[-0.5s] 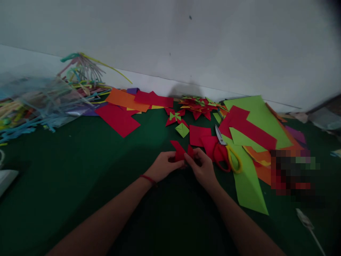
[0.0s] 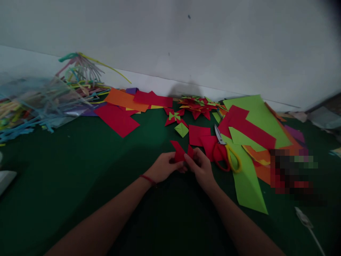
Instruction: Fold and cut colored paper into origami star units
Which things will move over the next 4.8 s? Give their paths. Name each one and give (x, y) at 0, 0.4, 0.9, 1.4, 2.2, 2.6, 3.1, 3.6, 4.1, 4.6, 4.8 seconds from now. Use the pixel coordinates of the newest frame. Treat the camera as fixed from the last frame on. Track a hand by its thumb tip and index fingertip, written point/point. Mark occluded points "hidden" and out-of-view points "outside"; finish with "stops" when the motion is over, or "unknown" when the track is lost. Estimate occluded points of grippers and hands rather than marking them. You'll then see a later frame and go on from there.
folded red paper unit: (181, 153) (181, 154) (181, 159) (184, 161) (182, 161) (180, 156) stops
left hand: (186, 163)/(187, 162) (186, 161)/(188, 161) (183, 155)/(184, 160) (177, 158)/(181, 157) (179, 167)/(182, 160) (175, 166)/(179, 157) (175, 163)/(173, 161) (173, 162)/(171, 162) stops
right hand: (186, 156)/(189, 160) (186, 155)/(188, 158) (185, 156)/(185, 160) (189, 158)/(183, 152) (190, 165)/(182, 162) (184, 158)/(184, 157) stops

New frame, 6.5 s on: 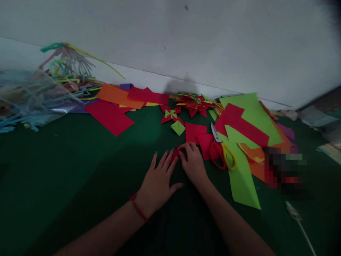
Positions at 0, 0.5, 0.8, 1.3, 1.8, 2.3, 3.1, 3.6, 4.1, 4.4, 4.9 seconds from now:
folded red paper unit: (176, 153) (175, 153) (177, 152) (173, 137) (173, 134) (166, 134) stops
red paper square: (205, 144) (205, 144) (205, 144) (208, 145) (208, 142) (212, 153) (176, 159) (176, 153) (175, 154) (178, 149) (185, 157)
left hand: (184, 184)/(179, 158) (183, 184)/(179, 157) (182, 177)/(180, 157) (177, 160)/(176, 142) (171, 137)/(178, 124) (170, 150)/(173, 131) (169, 166)/(172, 163) (168, 155)/(172, 150) (159, 164)/(171, 160) (163, 166)/(174, 157) (176, 165)/(184, 154)
right hand: (183, 151)/(179, 149) (181, 152)/(178, 148) (193, 150)/(188, 146) (206, 152)/(208, 138) (209, 155)/(207, 140) (209, 150)/(206, 148) (192, 165)/(188, 166) (185, 157)/(184, 149) (189, 154)/(189, 152) (196, 148)/(194, 145) (189, 152)/(195, 137)

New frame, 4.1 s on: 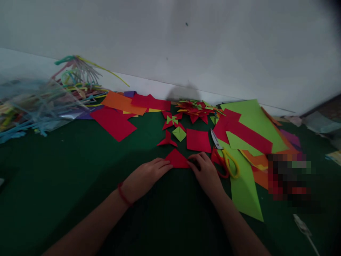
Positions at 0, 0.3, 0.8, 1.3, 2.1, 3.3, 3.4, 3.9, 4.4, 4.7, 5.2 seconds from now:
red paper square: (176, 160) (179, 155) (186, 163) (179, 172) (179, 169) (176, 164) stops
left hand: (160, 170)/(173, 166) (164, 172)/(176, 163) (177, 172)/(185, 160) (166, 158)/(170, 148) (169, 170)/(177, 166) (169, 167)/(169, 168) (170, 166)/(169, 168) (168, 167)/(170, 165) (168, 166)/(172, 164) (168, 167)/(172, 162) (170, 169)/(173, 160)
right hand: (191, 161)/(190, 158) (197, 155)/(196, 151) (190, 159)/(196, 143) (187, 163)/(185, 157) (188, 173)/(180, 161) (182, 166)/(182, 168) (182, 164)/(183, 168) (183, 164)/(183, 168) (182, 165)/(184, 168) (182, 165)/(184, 168) (178, 168)/(180, 162)

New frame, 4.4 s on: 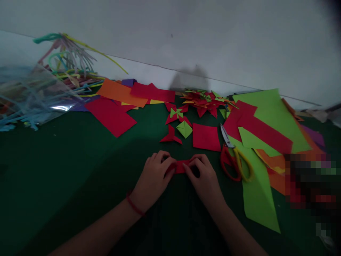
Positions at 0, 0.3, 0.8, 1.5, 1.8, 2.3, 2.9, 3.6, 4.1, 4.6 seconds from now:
red and yellow scissors: (233, 153) (233, 153) (233, 153) (233, 153) (233, 153) (233, 153) (232, 149) (242, 151) stops
right hand: (187, 166)/(189, 170) (187, 166)/(189, 170) (182, 169)/(184, 162) (187, 170)/(183, 164) (188, 170)/(185, 168) (190, 170)/(187, 170) (222, 157)/(227, 144) (223, 155)/(219, 146) (186, 169)/(184, 172) (193, 171)/(190, 172)

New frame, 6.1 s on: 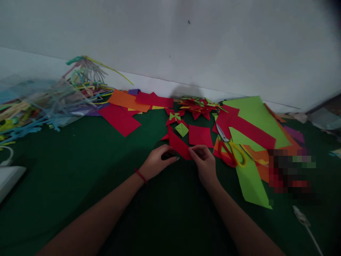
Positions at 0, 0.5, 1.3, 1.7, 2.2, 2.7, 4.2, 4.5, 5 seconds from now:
red paper square: (180, 146) (179, 160) (181, 151) (174, 154) (180, 156) stops
left hand: (179, 159)/(179, 151) (177, 159)/(179, 161) (174, 157)/(178, 147) (172, 149)/(176, 149) (172, 153)/(172, 147) (175, 162)/(175, 162) (172, 156)/(173, 157) (172, 155)/(173, 157) (175, 159)/(178, 158)
right hand: (192, 150)/(193, 149) (183, 156)/(181, 157) (185, 155)/(178, 160) (183, 162)/(186, 164) (189, 160)/(187, 160) (186, 163)/(184, 162) (188, 157)/(190, 160) (187, 156)/(189, 159) (186, 161)/(181, 159)

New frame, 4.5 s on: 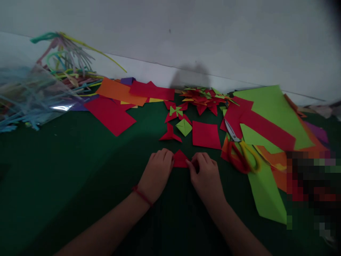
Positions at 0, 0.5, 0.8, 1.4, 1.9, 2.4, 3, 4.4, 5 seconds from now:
red paper square: (180, 160) (182, 160) (182, 160) (178, 162) (180, 163) (180, 163) (158, 137) stops
small stack of red paper squares: (206, 135) (206, 135) (206, 135) (206, 135) (206, 135) (206, 134) (198, 139) (206, 143) (220, 142)
left hand: (172, 159)/(173, 161) (175, 164)/(179, 162) (179, 165)/(178, 162) (162, 163)/(162, 164) (163, 163)/(163, 165) (174, 165)/(172, 156) (167, 155)/(174, 146) (193, 147)/(190, 135) (211, 159)/(230, 149)
right hand: (190, 161)/(192, 165) (188, 166)/(183, 163) (186, 163)/(185, 162) (192, 164)/(188, 160) (204, 167)/(198, 166) (208, 152)/(216, 137) (203, 156)/(204, 142) (221, 156)/(216, 147) (218, 159)/(215, 141)

